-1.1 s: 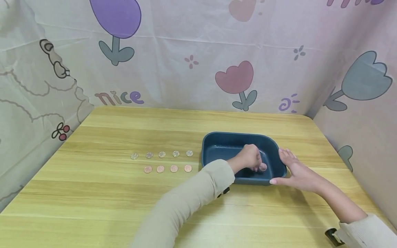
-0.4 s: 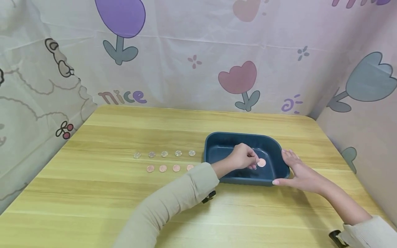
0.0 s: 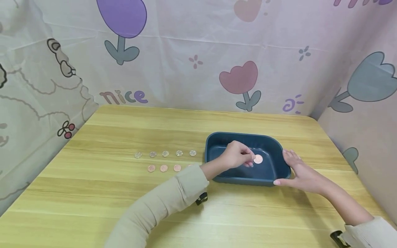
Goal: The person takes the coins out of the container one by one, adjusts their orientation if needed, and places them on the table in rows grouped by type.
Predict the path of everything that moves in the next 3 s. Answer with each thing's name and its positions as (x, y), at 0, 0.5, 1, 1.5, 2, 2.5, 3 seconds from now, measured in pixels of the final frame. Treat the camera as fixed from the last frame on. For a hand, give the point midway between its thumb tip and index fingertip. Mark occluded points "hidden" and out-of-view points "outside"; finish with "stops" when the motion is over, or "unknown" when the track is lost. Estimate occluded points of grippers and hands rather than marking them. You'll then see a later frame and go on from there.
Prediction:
copper coin: (258, 159) (241, 157) (222, 153) (200, 153) (184, 154) (165, 156) hidden
left hand: (252, 160) (235, 157) (216, 154) (193, 154) (175, 155) (155, 158) unknown

